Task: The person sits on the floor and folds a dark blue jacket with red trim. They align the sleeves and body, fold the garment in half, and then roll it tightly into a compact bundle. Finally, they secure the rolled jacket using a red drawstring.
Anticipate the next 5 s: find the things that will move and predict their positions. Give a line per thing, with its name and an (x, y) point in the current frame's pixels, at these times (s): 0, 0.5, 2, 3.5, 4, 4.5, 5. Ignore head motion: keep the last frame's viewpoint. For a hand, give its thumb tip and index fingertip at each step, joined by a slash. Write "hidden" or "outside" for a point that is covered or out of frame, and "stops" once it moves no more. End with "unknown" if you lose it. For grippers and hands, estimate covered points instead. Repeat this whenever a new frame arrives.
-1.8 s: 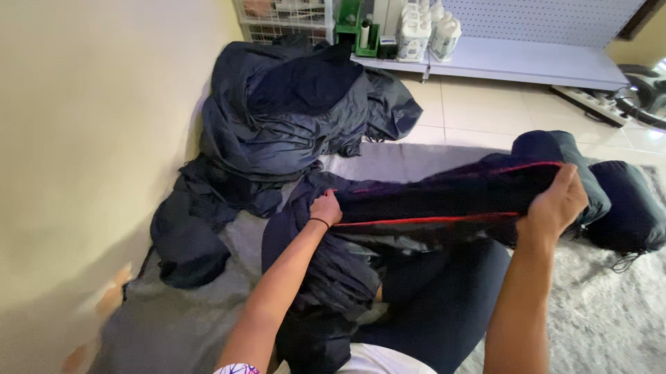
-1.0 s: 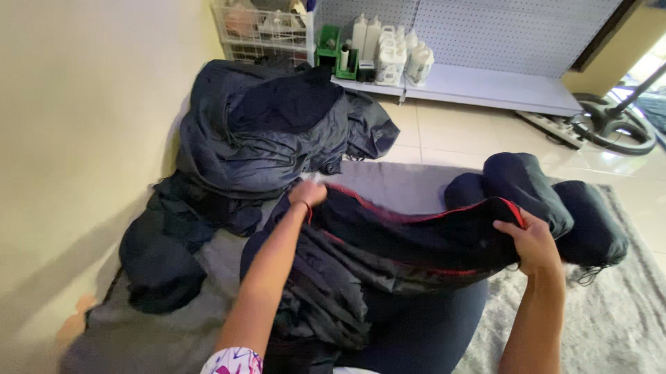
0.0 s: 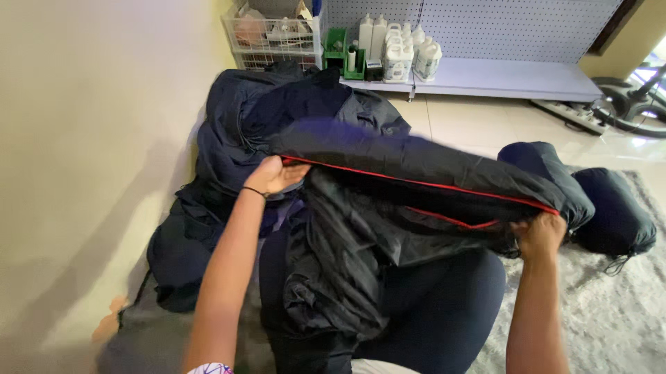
dark blue jacket with red trim: (380, 203) (389, 203) (350, 245) (371, 221) (331, 204) (361, 205) (363, 208)
left hand: (293, 158)/(308, 163) (319, 168)/(320, 160) (350, 181)/(362, 156) (342, 155)/(363, 121) (304, 88)/(261, 58) (328, 119)/(370, 105) (305, 123)/(335, 81)
right hand: (533, 207)/(539, 204) (507, 190)/(505, 187) (402, 241)/(410, 220) (383, 251)/(388, 249) (345, 323)/(356, 297) (332, 245)/(328, 231) (337, 260)/(323, 264)

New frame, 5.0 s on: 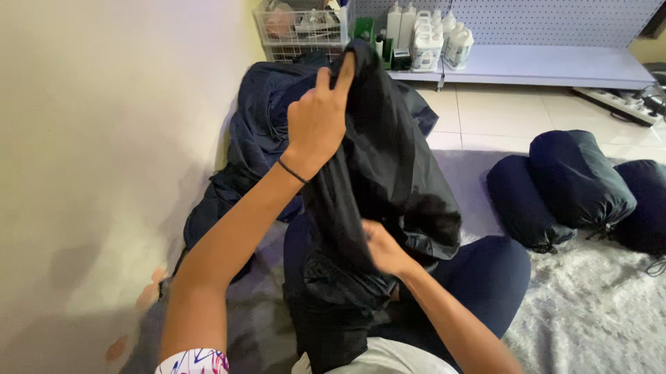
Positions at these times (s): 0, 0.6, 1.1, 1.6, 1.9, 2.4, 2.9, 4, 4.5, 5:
dark blue jacket with red trim: (380, 187) (358, 190) (375, 195) (364, 200) (381, 186) (388, 196) (399, 198) (365, 210) (362, 196) (352, 215)
left hand: (325, 104)/(354, 62) (266, 65)/(260, 13) (276, 124)/(274, 71) (269, 114)/(274, 66) (270, 111)/(273, 96) (276, 129)/(294, 126) (320, 127)/(312, 129) (266, 145)/(271, 138) (253, 133)/(269, 120) (265, 131)/(266, 130)
right hand: (354, 237)/(341, 241) (435, 287)/(433, 291) (519, 247)/(532, 250) (500, 272)/(491, 262) (520, 246)/(549, 248) (575, 233)/(602, 193) (590, 231)/(602, 227) (524, 253)/(530, 243) (531, 231)/(533, 222) (474, 268)/(471, 256)

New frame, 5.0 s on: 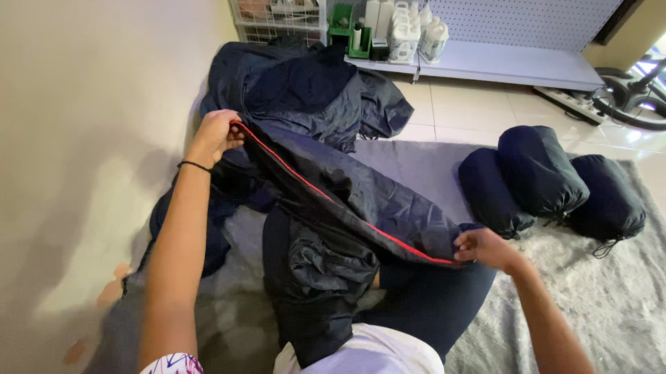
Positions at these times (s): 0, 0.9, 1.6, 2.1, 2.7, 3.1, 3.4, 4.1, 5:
dark blue jacket with red trim: (338, 208) (368, 202) (440, 194) (429, 212) (373, 218) (397, 180) (408, 184) (386, 205) (398, 202)
left hand: (249, 118)/(249, 117) (390, 135)/(391, 122) (351, 224)/(353, 217) (309, 166)/(310, 174) (394, 176)/(397, 159) (290, 174)/(287, 164) (288, 195)/(287, 199) (361, 163)/(351, 139) (360, 197)/(351, 177)
right hand: (453, 258)/(451, 247) (436, 199)/(461, 150) (577, 120)/(592, 120) unknown

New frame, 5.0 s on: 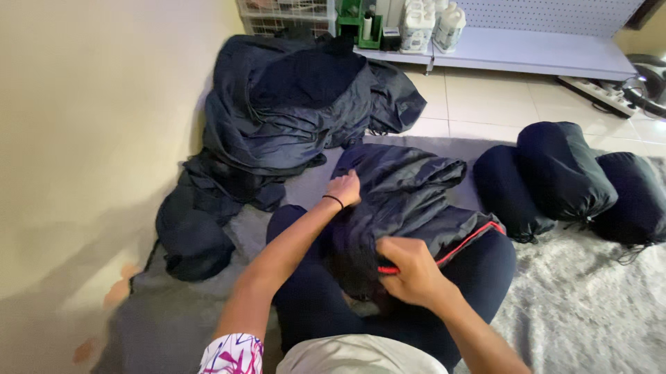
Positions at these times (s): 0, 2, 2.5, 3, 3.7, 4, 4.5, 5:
dark blue jacket with red trim: (401, 208) hidden (404, 169) (398, 83) (388, 194) (392, 194) (381, 197) (385, 181)

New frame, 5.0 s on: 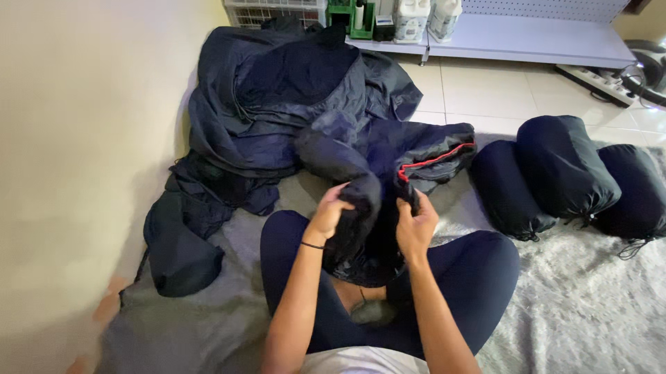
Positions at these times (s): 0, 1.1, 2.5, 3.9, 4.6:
dark blue jacket with red trim: (375, 182) (386, 171) (371, 187) (425, 212) (452, 144)
left hand: (359, 209)/(357, 183) (359, 142)/(350, 126) (418, 208)/(423, 177) (347, 202)/(341, 207) (321, 135)/(321, 133)
right hand: (401, 205)/(405, 193) (416, 241)/(435, 215) (341, 282)/(339, 274) (505, 211)/(514, 224) (541, 102)/(544, 79)

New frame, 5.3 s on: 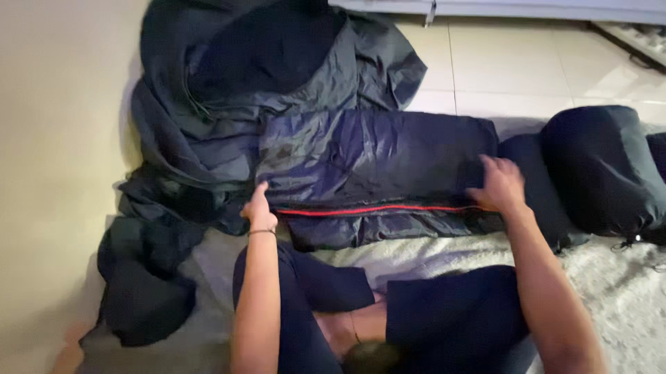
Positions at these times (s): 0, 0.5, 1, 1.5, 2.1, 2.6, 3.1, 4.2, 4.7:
dark blue jacket with red trim: (380, 175) (378, 169) (385, 183) (367, 187) (364, 192) (364, 192) (367, 189) (396, 197) (382, 187)
left hand: (266, 178)/(249, 206) (282, 178)/(282, 177) (319, 218)/(275, 209) (273, 204)/(261, 188) (246, 192)/(236, 201) (266, 207)/(244, 219) (250, 177)/(236, 177) (315, 219)/(283, 174) (378, 251)/(381, 224)
right hand: (467, 194)/(480, 155) (465, 167)/(461, 169) (470, 222)/(463, 221) (472, 208)/(486, 235) (468, 225)/(474, 226) (455, 216)/(474, 206) (477, 215)/(472, 214) (494, 210)/(488, 206) (451, 177)/(449, 155)

